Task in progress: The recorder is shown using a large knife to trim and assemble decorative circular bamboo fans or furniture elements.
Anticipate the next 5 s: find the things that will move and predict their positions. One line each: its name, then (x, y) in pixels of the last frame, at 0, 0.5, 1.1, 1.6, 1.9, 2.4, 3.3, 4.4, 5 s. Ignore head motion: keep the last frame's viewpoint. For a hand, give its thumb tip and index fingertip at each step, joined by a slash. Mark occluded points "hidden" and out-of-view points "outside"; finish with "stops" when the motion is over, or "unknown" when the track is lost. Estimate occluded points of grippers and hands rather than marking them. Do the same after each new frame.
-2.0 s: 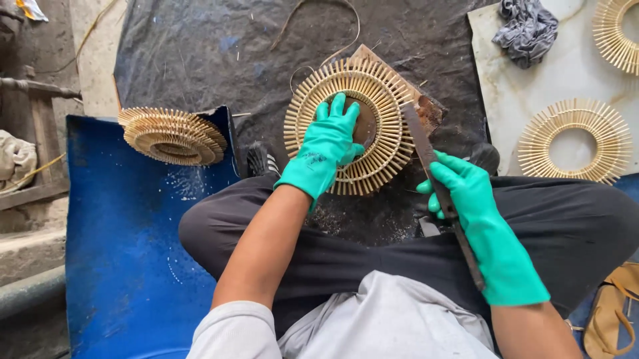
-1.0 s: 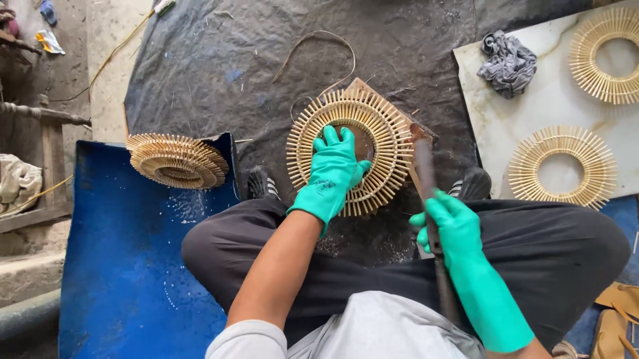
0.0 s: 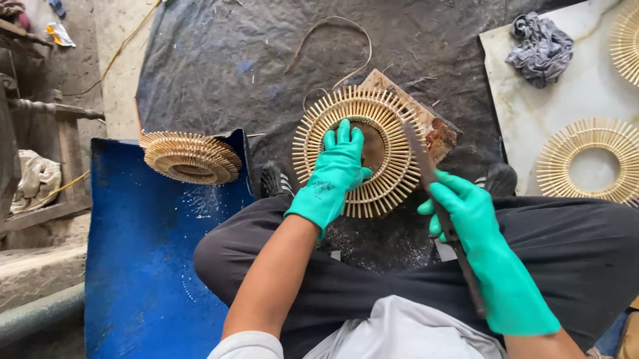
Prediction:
spoked bamboo ring: (359, 152) (356, 150) (356, 142) (354, 140) (352, 144) (355, 137) (354, 143) (361, 145) (363, 147)
large dark knife: (444, 214) (454, 225) (430, 212) (445, 218) (443, 219) (434, 204) (445, 225) (470, 193) (405, 99)
brown wooden disc: (359, 148) (355, 146) (356, 138) (353, 137) (351, 141) (353, 135) (354, 140) (358, 146) (361, 150)
left hand: (368, 176)/(355, 128) (361, 173)/(351, 125) (367, 168)/(349, 121) (364, 166)/(347, 121) (367, 163)/(344, 125) (368, 161)/(347, 119) (359, 168)/(353, 121) (346, 156)/(349, 126) (317, 151)/(312, 138)
right hand: (434, 187)/(431, 173) (445, 195)/(441, 181) (420, 182)/(415, 171) (440, 194)/(435, 183) (437, 194)/(434, 181) (431, 180)/(427, 167) (440, 197)/(436, 184) (469, 174)/(484, 151) (436, 133)/(445, 119)

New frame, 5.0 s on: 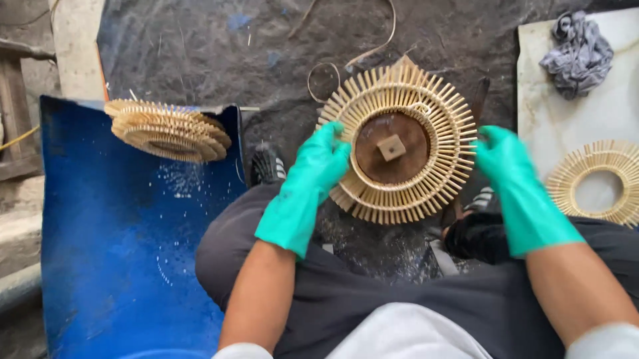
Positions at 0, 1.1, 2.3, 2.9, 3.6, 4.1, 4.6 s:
spoked bamboo ring: (394, 146) (385, 139) (381, 145) (387, 138) (386, 143) (390, 141) (390, 138)
left hand: (347, 146)/(340, 127) (332, 136)/(329, 125) (358, 133)/(361, 110) (330, 128)/(333, 110) (354, 143)/(350, 119) (359, 141)/(353, 118) (316, 139)/(312, 118)
right hand: (475, 141)/(487, 127) (488, 32)/(481, 43) (385, 111)/(412, 123) (441, 74)/(455, 93) (385, 108)/(419, 115) (389, 108)/(413, 119) (478, 55)/(499, 69)

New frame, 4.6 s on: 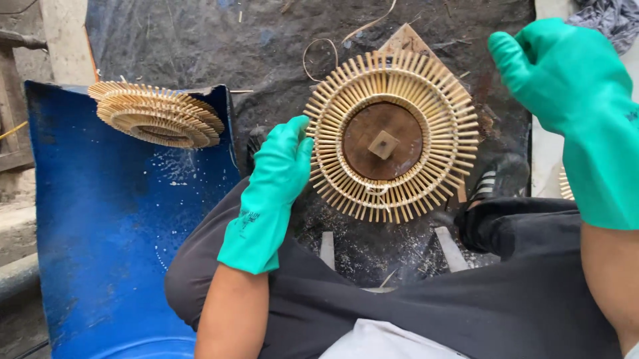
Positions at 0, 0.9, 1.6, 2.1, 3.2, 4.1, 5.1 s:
spoked bamboo ring: (390, 137) (387, 129) (392, 130) (388, 124) (378, 150) (321, 147) (376, 153)
brown wooden disc: (382, 142) (379, 132) (379, 132) (379, 132) (373, 147) (359, 149) (370, 158)
left hand: (311, 140)/(305, 118) (354, 148)/(335, 109) (318, 199)/(302, 178) (326, 156)/(322, 143) (392, 194)/(405, 123) (336, 160)/(338, 142) (305, 162)/(285, 151)
right hand: (491, 43)/(516, 57) (471, 98)/(482, 91) (574, 94)/(554, 61) (459, 116)/(462, 113) (459, 129)/(482, 127) (468, 111)/(456, 85) (488, 76)/(480, 76)

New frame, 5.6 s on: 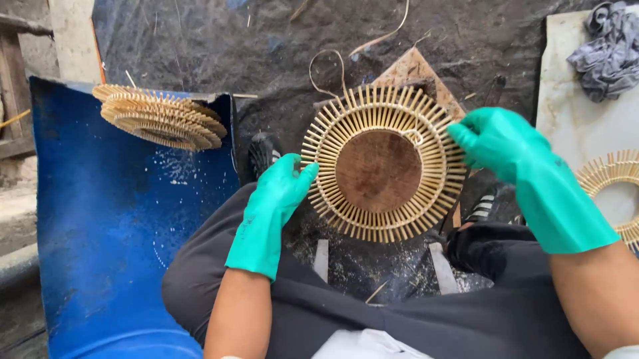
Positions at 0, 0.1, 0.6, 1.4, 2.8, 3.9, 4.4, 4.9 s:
spoked bamboo ring: (383, 164) (382, 167) (379, 166) (381, 160) (397, 164) (392, 163) (402, 158) (407, 155)
brown wooden disc: (378, 171) (377, 174) (378, 175) (382, 166) (394, 173) (387, 170) (396, 163) (397, 161)
left hand: (314, 165)/(298, 155) (318, 152)/(304, 139) (373, 104)/(375, 99) (401, 119)/(393, 92) (374, 161)/(368, 102) (335, 136)/(311, 132) (385, 164)/(362, 97) (376, 140)/(358, 101)
right hand: (451, 132)/(458, 139) (445, 119)/(456, 123) (398, 114)/(403, 112) (410, 114)/(435, 122) (422, 112)/(446, 119) (472, 103)/(479, 102) (460, 100)/(477, 114) (533, 67)/(541, 88)

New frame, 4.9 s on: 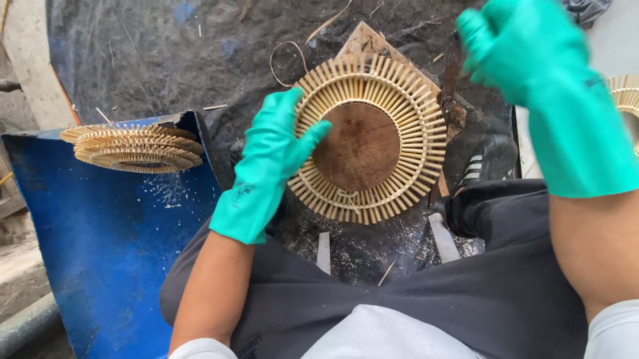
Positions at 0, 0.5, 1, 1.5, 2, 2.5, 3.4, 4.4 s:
left hand: (326, 130)/(301, 95) (349, 145)/(332, 70) (329, 135)/(313, 84) (325, 123)/(301, 79) (353, 138)/(327, 74) (319, 125)/(301, 89) (341, 152)/(309, 86) (350, 156)/(306, 86)
right hand: (459, 26)/(474, 45) (375, 81)/(405, 83) (402, 42)/(427, 49) (426, 27)/(446, 38) (366, 75)/(391, 69) (441, 2)/(449, 11) (377, 62)/(408, 59) (389, 75)/(418, 74)

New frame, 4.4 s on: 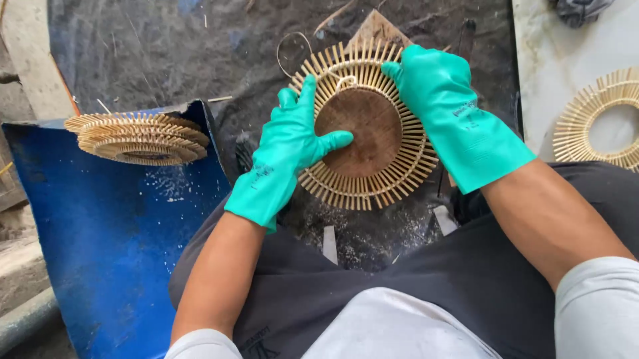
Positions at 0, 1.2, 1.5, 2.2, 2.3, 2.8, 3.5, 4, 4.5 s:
spoked bamboo ring: (363, 125) (360, 121) (359, 147) (359, 147) (359, 147) (353, 117) stops
large dark knife: (442, 179) (471, 88) (450, 90) outside (629, 112) (488, 78) (494, 79) (468, 88) (471, 86)
brown wooden disc: (358, 132) (355, 123) (360, 154) (360, 154) (360, 154) (354, 119) (353, 120) (353, 114) (352, 114)
flat bamboo strip: (452, 181) (455, 101) (433, 123) (428, 168) (427, 147) (441, 127) (442, 117) (433, 122) (432, 119)
left hand: (349, 147)/(306, 78) (365, 146)/(315, 91) (402, 119)/(378, 91) (383, 125)/(385, 111) (382, 125)/(384, 112) (374, 148)/(345, 86) (365, 154)/(353, 88) (370, 151)/(356, 82) (373, 148)/(358, 81)
right hand: (388, 67)/(416, 67) (464, 116)/(461, 130) (467, 152)/(468, 161) (526, 138)/(518, 116) (494, 144)/(489, 122) (468, 129)/(475, 129) (474, 121)/(479, 125) (458, 121)/(466, 122) (461, 118)/(469, 120)

